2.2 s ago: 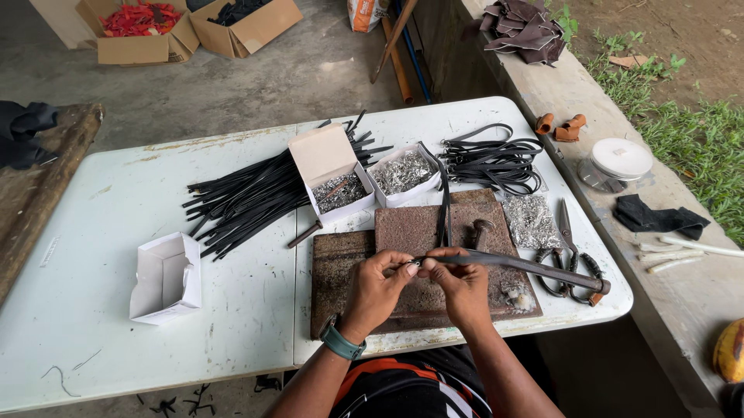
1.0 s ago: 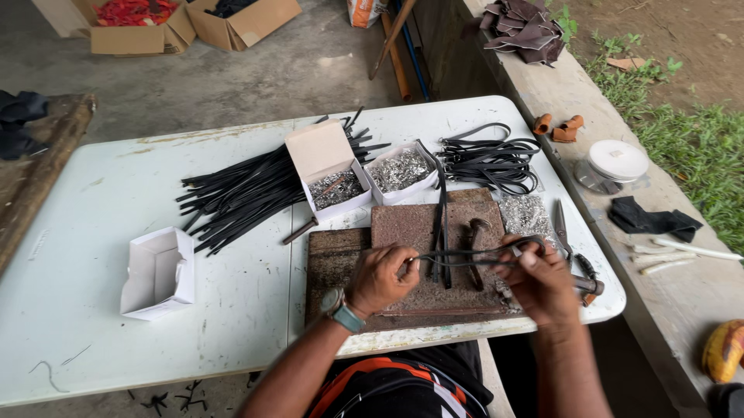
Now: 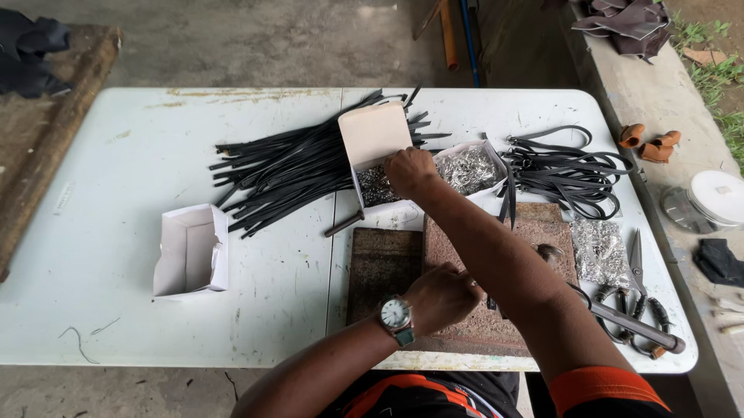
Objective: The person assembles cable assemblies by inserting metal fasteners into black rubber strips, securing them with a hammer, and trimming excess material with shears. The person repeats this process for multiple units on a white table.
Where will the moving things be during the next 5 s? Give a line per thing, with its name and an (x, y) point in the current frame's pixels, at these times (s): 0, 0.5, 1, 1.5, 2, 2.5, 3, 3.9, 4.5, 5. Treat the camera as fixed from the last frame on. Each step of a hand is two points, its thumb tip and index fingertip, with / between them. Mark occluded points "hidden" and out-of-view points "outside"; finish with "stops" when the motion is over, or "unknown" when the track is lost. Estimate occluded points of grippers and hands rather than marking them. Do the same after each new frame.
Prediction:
black strap loop with metal clasp: (474, 271) (432, 256) (427, 258) (410, 246) (457, 274) (419, 281) (457, 268) (416, 276) (384, 275) (428, 264)
left hand: (470, 294)/(457, 300) (381, 288)/(376, 286) (376, 290)/(379, 280) (373, 280)/(374, 276) (369, 295)/(373, 288) (361, 303)/(368, 289) (363, 308)/(368, 289) (361, 310)/(369, 293) (375, 294)/(375, 284) (343, 224)/(341, 217)
right hand: (400, 164)/(404, 175) (401, 166)/(407, 177) (403, 174)/(402, 175) (401, 235)/(401, 234) (393, 288)/(391, 285) (394, 273)/(388, 268) (382, 282)/(374, 265) (388, 271)/(374, 257) (391, 279)/(393, 281) (401, 306)/(383, 281)

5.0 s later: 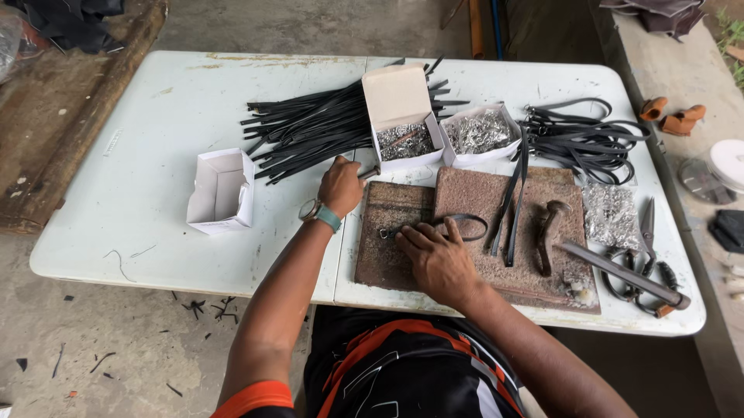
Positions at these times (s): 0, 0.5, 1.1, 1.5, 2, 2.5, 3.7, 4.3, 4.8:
black strap loop with metal clasp: (444, 225) (442, 229) (442, 233) (442, 233) (442, 233) (442, 233) (657, 81) hidden hidden
rusty metal hammer: (608, 266) (608, 266) (601, 263) (691, 178) (486, 217) (604, 255) (592, 262) stops
small metal rivet setter rod: (367, 173) (379, 210) (394, 217) (389, 224) (383, 228) (374, 168) (361, 157) stops
left hand: (365, 182)/(363, 176) (385, 219)/(382, 215) (399, 230)/(392, 225) (397, 235)/(391, 225) (388, 240)/(386, 226) (373, 181)/(364, 161) (411, 268)/(406, 237) (439, 254)/(434, 249) (505, 233)/(490, 235)
right hand: (415, 253)/(400, 231) (413, 263)/(400, 234) (589, 266)/(599, 249) (643, 207)/(667, 202) (477, 228)/(490, 219) (594, 264)/(596, 241) (715, 80)/(716, 48) (605, 205)/(608, 218) (602, 207)/(605, 207)

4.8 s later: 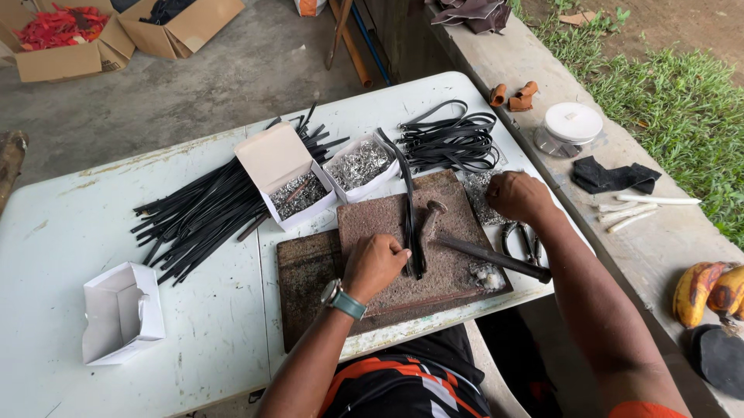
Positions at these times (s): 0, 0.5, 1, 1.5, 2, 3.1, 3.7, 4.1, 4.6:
black rubber strip: (408, 211) (387, 199) (368, 208) (372, 207) (384, 212) (377, 212) (392, 267) (412, 256) (407, 216)
left hand: (409, 253)/(397, 259) (383, 257)/(379, 259) (356, 257)/(358, 254) (361, 265)/(352, 266) (371, 282)/(361, 280) (373, 265)/(364, 248) (364, 256)/(368, 243) (334, 263)/(337, 257) (396, 269)/(395, 267)
right hand: (489, 199)/(492, 197) (499, 198)/(506, 193) (486, 192)/(485, 188) (410, 259)/(406, 253) (411, 262)/(407, 255) (389, 282)/(386, 274) (421, 322)/(422, 318) (506, 302)/(506, 295) (403, 260)/(400, 254)

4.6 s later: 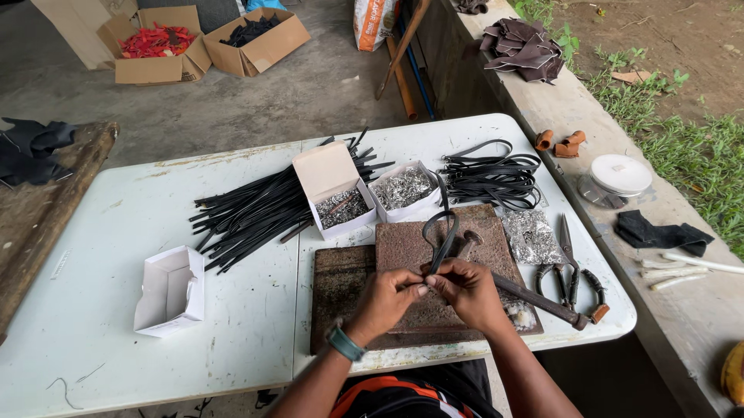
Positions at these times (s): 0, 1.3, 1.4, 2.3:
black rubber strip: (441, 238) (461, 249) stops
left hand: (426, 287)/(425, 286) (397, 176)/(397, 175) (396, 188)/(393, 185) (398, 181)/(397, 187)
right hand: (434, 280)/(430, 274) (445, 276)/(445, 273) stops

